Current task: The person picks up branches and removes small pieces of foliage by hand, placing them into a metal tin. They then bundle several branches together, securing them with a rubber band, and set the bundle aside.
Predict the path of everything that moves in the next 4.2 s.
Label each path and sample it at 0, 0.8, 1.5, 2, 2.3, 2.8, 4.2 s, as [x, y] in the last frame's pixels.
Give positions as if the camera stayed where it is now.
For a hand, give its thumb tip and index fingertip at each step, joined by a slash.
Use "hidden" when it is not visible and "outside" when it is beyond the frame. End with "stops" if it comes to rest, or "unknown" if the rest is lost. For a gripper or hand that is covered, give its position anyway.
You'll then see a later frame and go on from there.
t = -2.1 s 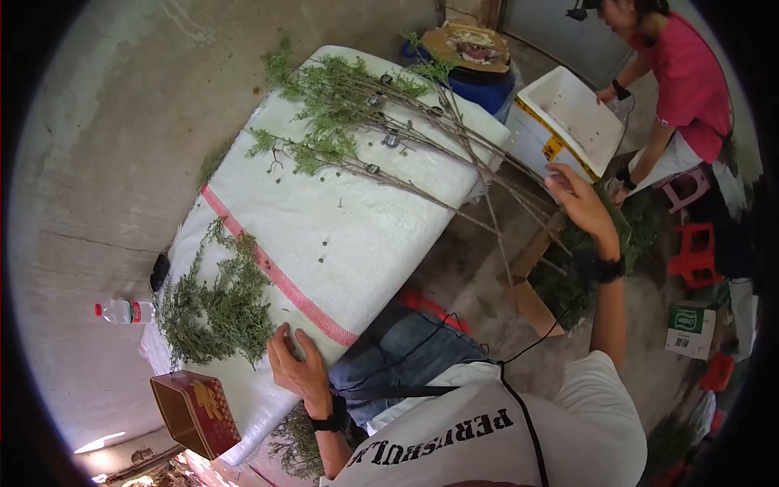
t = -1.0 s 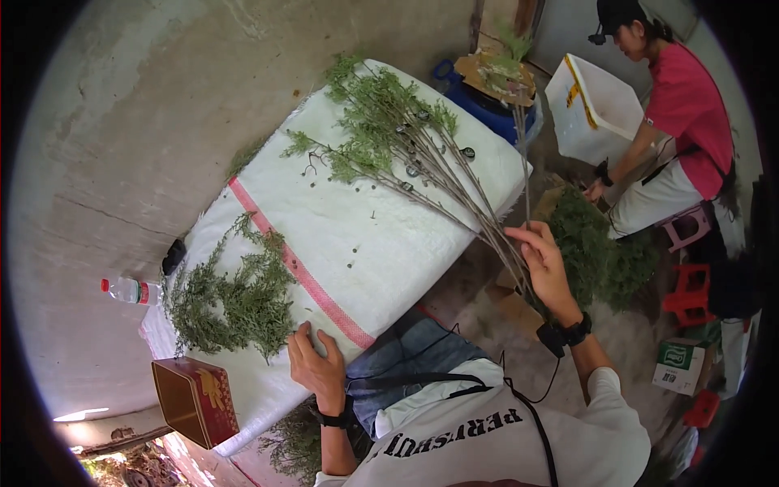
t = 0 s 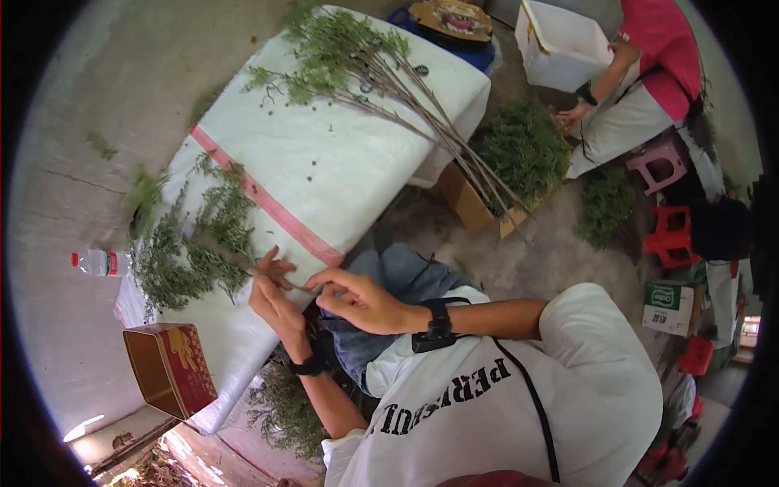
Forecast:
long forked cypress branch with black tag: [225, 252] [210, 270] [215, 261] [204, 265] [203, 262] [206, 250] [211, 246]
small green cypress sprig: hidden [213, 209] [241, 181] [246, 154] [190, 135] [200, 242] [205, 247]
left hand: [258, 275]/[278, 258] [242, 286]/[271, 285] [242, 282]/[253, 267] [233, 290]/[241, 273] [235, 285]/[241, 275] [236, 271]/[235, 259] [243, 270]/[241, 261]
right hand: [320, 299]/[308, 284] [267, 233]/[263, 222] [250, 141]/[234, 142] [271, 128]/[262, 123] [227, 129]/[219, 137] [219, 248]/[218, 254] [230, 254]/[228, 257]

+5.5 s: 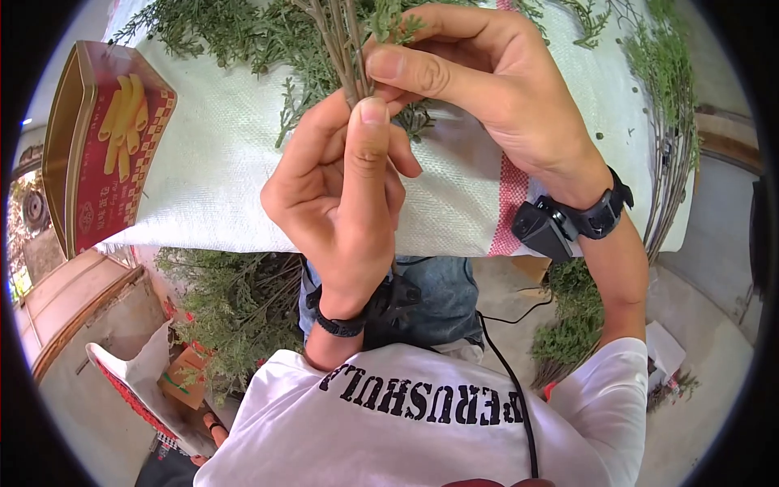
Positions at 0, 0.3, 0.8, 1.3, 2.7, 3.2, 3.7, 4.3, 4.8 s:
long forked cypress branch with black tag: [346, 49] [351, 51] [350, 22] [352, 10] [332, 23] [406, 35] [408, 57] [388, 44] [381, 57]
small green cypress sprig: [392, 22] [391, 24] [394, 28] [408, 21] hidden hidden hidden hidden hidden
curved green cypress sprig: [587, 19] [587, 19] [587, 19] [587, 19] [648, 9] [575, 26] [565, 78] [565, 68] [573, 81]
left hand: [359, 107]/[370, 83] [367, 104]/[383, 82] [369, 118]/[383, 96] [377, 115]/[395, 101] [386, 130]/[372, 116] [441, 157]/[428, 123] [447, 174]/[435, 140] [435, 164]/[420, 140] [431, 167]/[418, 148]
right hand: [388, 59]/[365, 58] [391, 62]/[373, 59] [387, 85]/[367, 66] [398, 83]/[387, 77] outside outside [459, 89]/[427, 61] [446, 83]/[430, 73] [439, 108]/[426, 92]

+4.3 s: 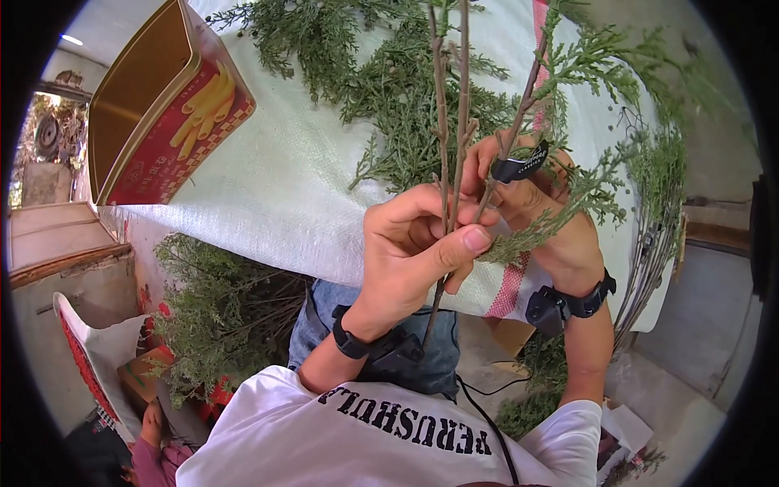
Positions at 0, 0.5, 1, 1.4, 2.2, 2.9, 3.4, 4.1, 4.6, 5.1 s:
long forked cypress branch with black tag: [463, 140] [454, 147] [444, 151] [421, 123] [448, 209] [451, 269] [470, 271] [458, 276] [466, 286] [463, 281]
curved green cypress sprig: [575, 183] [577, 191] [555, 169] hidden hidden hidden hidden hidden hidden hidden
slender dark green cypress sprig: [583, 133] [583, 133] [583, 133] [583, 133] [665, 341] [615, 362] [614, 363] [620, 352] [614, 366] [621, 382]
left hand: [473, 235]/[466, 216] [469, 237]/[462, 221] [468, 227]/[450, 216] [458, 217]/[439, 163] [463, 306]/[461, 269] [443, 338]/[436, 307] [457, 334]/[451, 308] [451, 343]/[458, 315] [450, 348]/[453, 312] [449, 348]/[459, 315]
right hand: [501, 184]/[484, 168] [489, 198]/[475, 181] [569, 152]/[565, 147] [575, 100]/[569, 79] [638, 343]/[662, 271] [510, 359]/[536, 309] [512, 336]/[552, 299] [510, 338]/[574, 300] [522, 366]/[590, 315] [502, 361]/[591, 330]

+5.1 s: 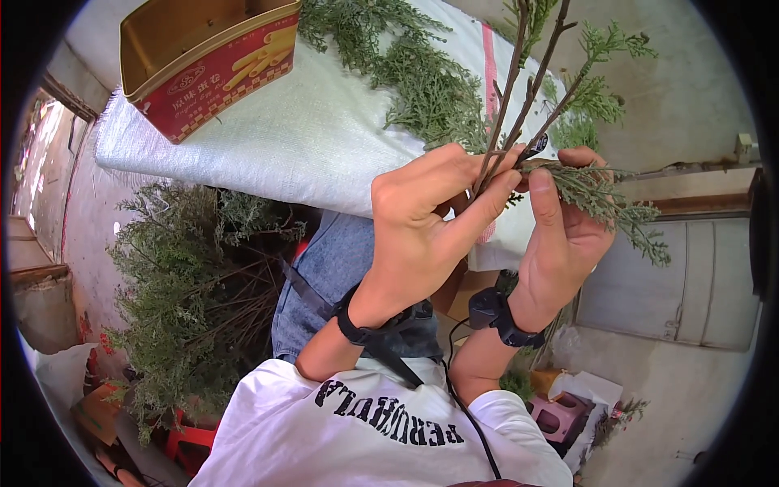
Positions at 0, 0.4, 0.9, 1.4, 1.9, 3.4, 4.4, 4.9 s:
long forked cypress branch with black tag: [510, 131] [508, 129] [517, 138] [510, 138] [498, 135] [496, 134] [535, 140] [546, 147]
slender dark green cypress sprig: [596, 198] [586, 183] [608, 209] [605, 196] [603, 179] [571, 172] [595, 201] [615, 198]
left hand: [504, 186]/[511, 152] [506, 183]/[507, 149] [512, 190]/[514, 159] [505, 188]/[509, 159] [502, 187]/[507, 157] [499, 182]/[496, 152] [509, 195]/[512, 168] [515, 201]/[524, 169]
right hand: [538, 175]/[569, 153] [542, 177]/[553, 144] [544, 178]/[554, 161] [539, 174]/[548, 158] [529, 173]/[538, 156] [538, 173]/[526, 152] [549, 190]/[547, 172] [547, 188]/[549, 169]

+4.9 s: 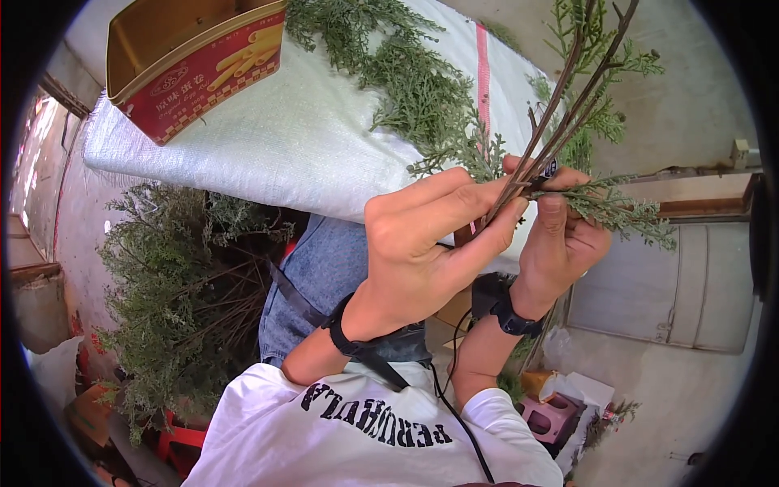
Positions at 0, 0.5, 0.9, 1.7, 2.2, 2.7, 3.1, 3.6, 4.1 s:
long forked cypress branch with black tag: [538, 152] [521, 147] [527, 149] [523, 147] [425, 101] [327, 93] [339, 91] [305, 97] outside
slender dark green cypress sprig: [609, 207] [601, 203] [598, 202] [603, 234] [514, 134] [459, 40] [424, 41] [492, 95] [529, 132]
left hand: [504, 209]/[514, 176] [500, 202]/[503, 180] [499, 203]/[502, 180] [493, 203]/[502, 171] [457, 159]/[452, 134] [367, 106]/[362, 95] [364, 91]/[397, 88] [300, 104]/[339, 105] outside
right hand: [538, 195]/[541, 175] [543, 201]/[534, 180] [543, 196]/[534, 176] [521, 198]/[534, 180] [668, 322]/[673, 222] [651, 469]/[720, 367] [647, 281]/[632, 166] [421, 126]/[433, 145] [488, 147]/[483, 141]

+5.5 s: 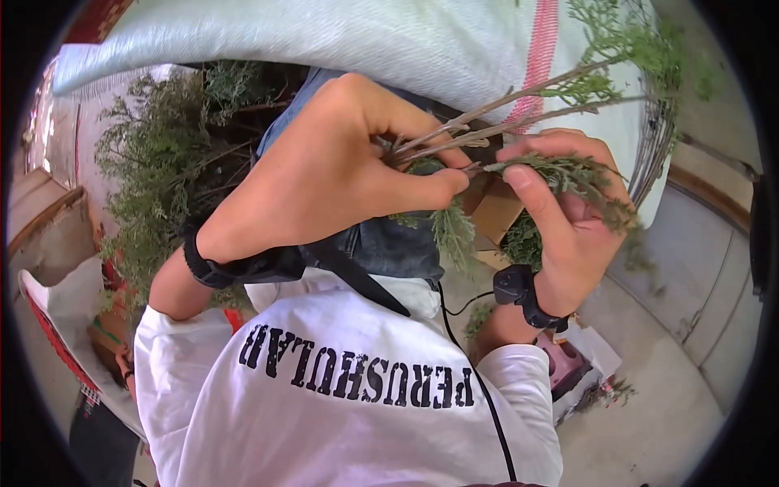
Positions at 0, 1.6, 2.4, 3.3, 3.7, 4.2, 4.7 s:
long forked cypress branch with black tag: [456, 131] [482, 99] [476, 84] [481, 108] [475, 115] [462, 97] [430, 47]
slender dark green cypress sprig: [575, 179] [578, 150] [568, 151] [549, 150] [549, 181] [530, 177] [554, 148]
left hand: [440, 185]/[446, 167] [462, 142]/[465, 130] [463, 128]/[464, 117] [448, 137]/[447, 124] [453, 154]/[450, 138] [445, 149]/[437, 134] [344, 44]/[368, 119]
right hand: [505, 172]/[528, 139] [507, 138]/[531, 115] [503, 127]/[522, 110] [499, 137]/[514, 117] [495, 148]/[507, 132] [476, 142]/[487, 125] [510, 98]/[531, 70]

